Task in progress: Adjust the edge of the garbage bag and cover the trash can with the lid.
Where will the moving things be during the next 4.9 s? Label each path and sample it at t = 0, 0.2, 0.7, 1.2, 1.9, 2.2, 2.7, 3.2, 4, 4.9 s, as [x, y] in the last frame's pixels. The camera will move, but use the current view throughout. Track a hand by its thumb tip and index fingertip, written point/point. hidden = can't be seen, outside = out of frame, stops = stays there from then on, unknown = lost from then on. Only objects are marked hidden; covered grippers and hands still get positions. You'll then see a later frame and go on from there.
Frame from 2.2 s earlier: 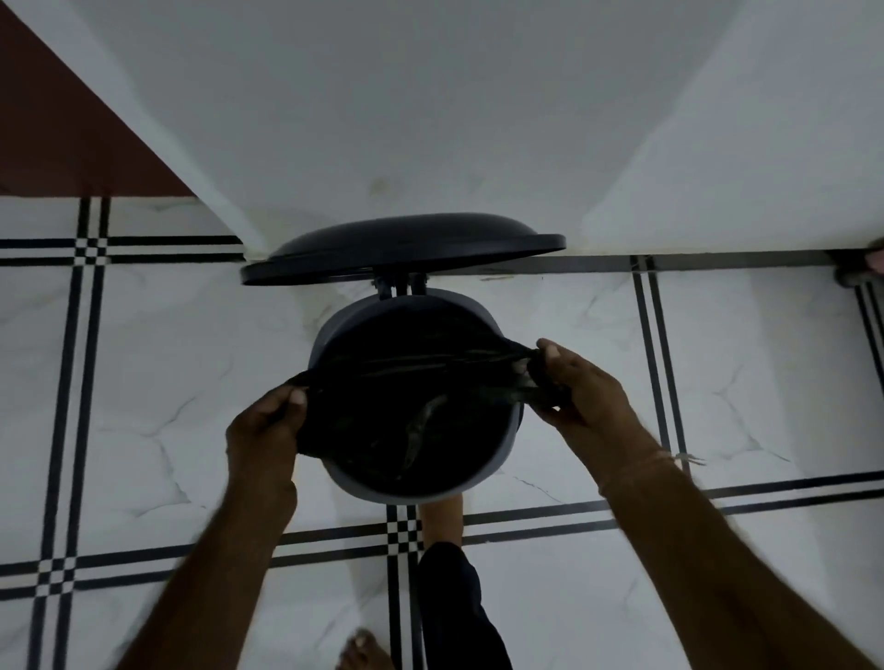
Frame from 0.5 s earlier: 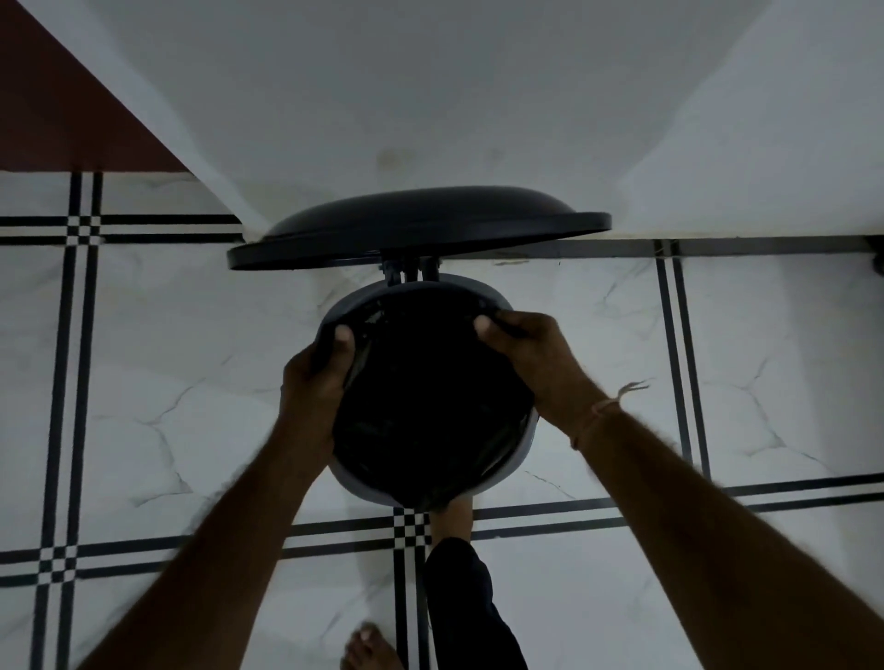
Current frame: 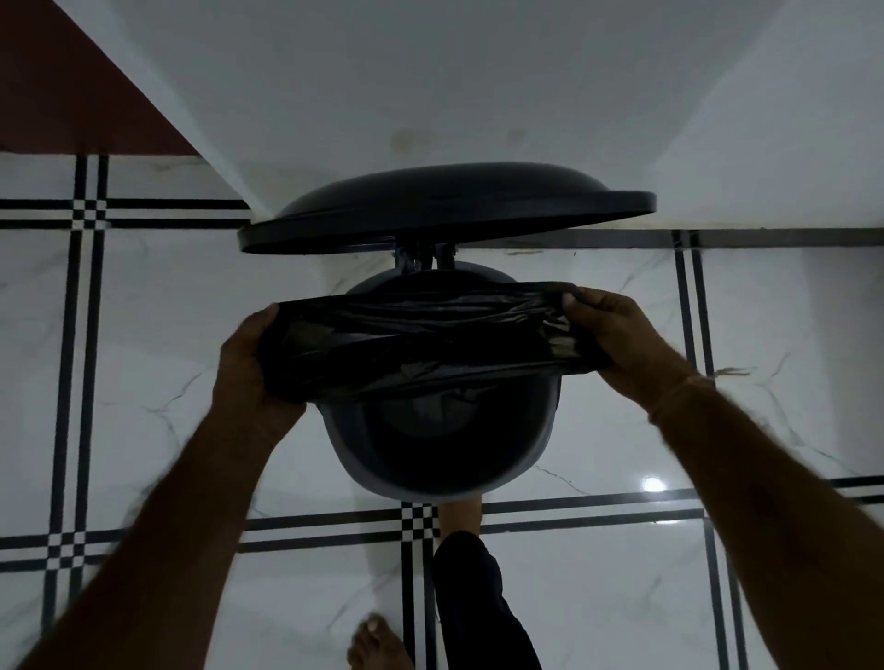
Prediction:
black garbage bag: [428, 343] [435, 347] [437, 350] [430, 328] [435, 352] [434, 368] [435, 370] [433, 378] stops
left hand: [282, 309]/[316, 306] [276, 308]/[317, 310] [283, 314]/[315, 313] [315, 300]/[341, 309] [314, 373]/[330, 374] [328, 426]/[332, 424] [332, 461]/[344, 454] [352, 498]/[360, 485] [398, 509]/[402, 504] [389, 488]/[416, 483]
right hand: [558, 302]/[541, 298] [564, 311]/[542, 317] [572, 283]/[550, 305] [528, 280]/[528, 295] [560, 325]/[541, 347] [569, 389]/[569, 395] [567, 409]/[552, 420] [520, 483]/[511, 496] [479, 479]/[454, 479] [532, 461]/[504, 465]

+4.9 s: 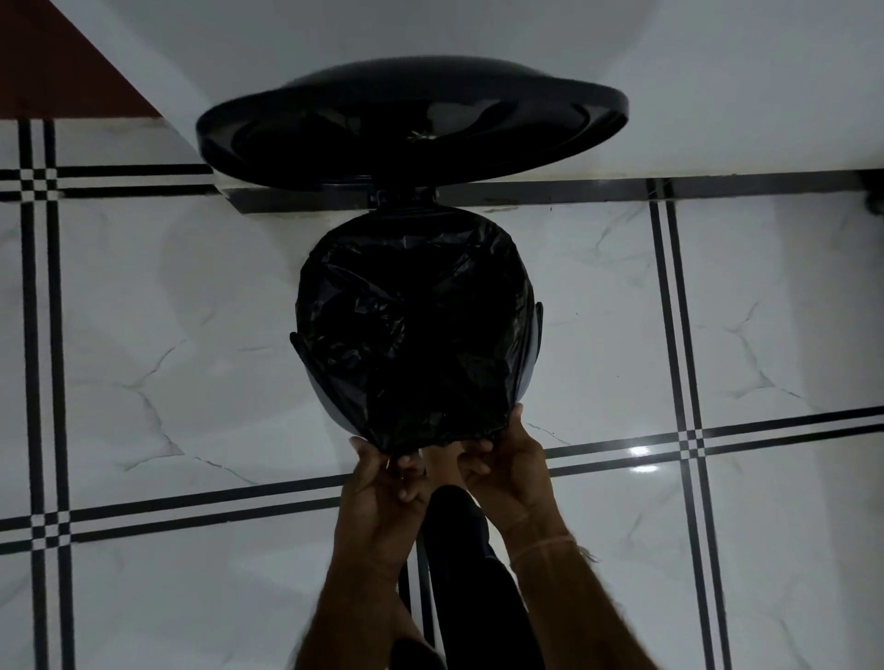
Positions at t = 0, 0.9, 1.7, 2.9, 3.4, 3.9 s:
left hand: [371, 435]/[397, 427] [323, 392]/[335, 394] [360, 401]/[343, 402] [304, 276]/[317, 285] [323, 228]/[332, 240] [252, 273]/[279, 319]
right hand: [511, 402]/[483, 405] [521, 401]/[492, 403] [528, 352]/[515, 361] [509, 249]/[503, 272] [493, 208]/[495, 235] [517, 196]/[521, 198]

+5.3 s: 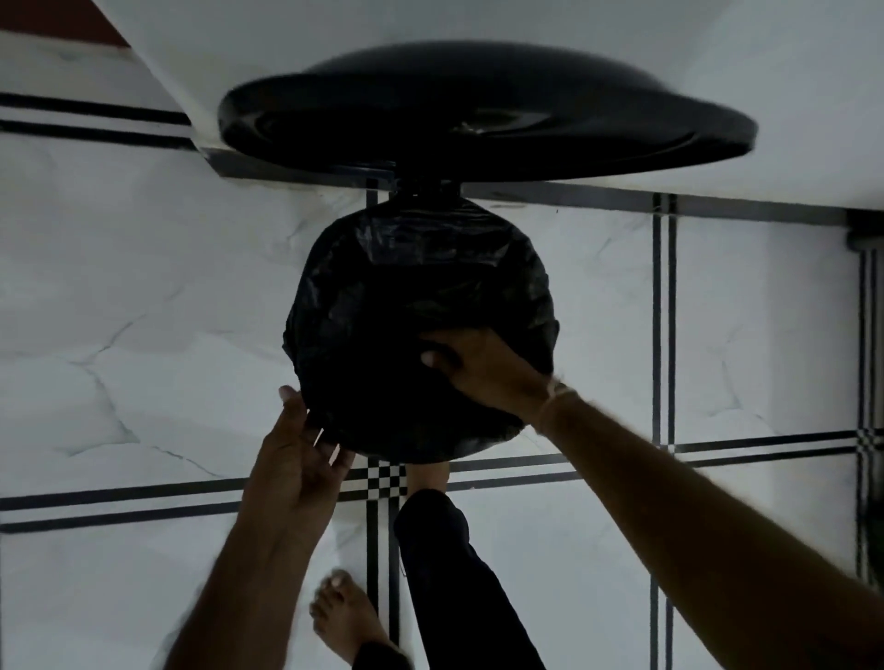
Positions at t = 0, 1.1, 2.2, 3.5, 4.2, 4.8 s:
black garbage bag: [414, 326] [422, 327] [422, 325] [428, 331] [473, 392] hidden
black round trash can lid: [483, 113] [483, 113] [483, 113] [483, 113] [505, 141] [435, 324]
left hand: [293, 387]/[323, 379] [370, 427]/[379, 418] [308, 256]/[324, 276] [303, 374]/[324, 376] outside/[297, 45] [411, 390]/[310, 328]
right hand: [424, 360]/[422, 341] [524, 380]/[511, 380] [476, 267]/[480, 289] [505, 384]/[492, 348] [713, 74]/[637, 138] [488, 364]/[542, 289]

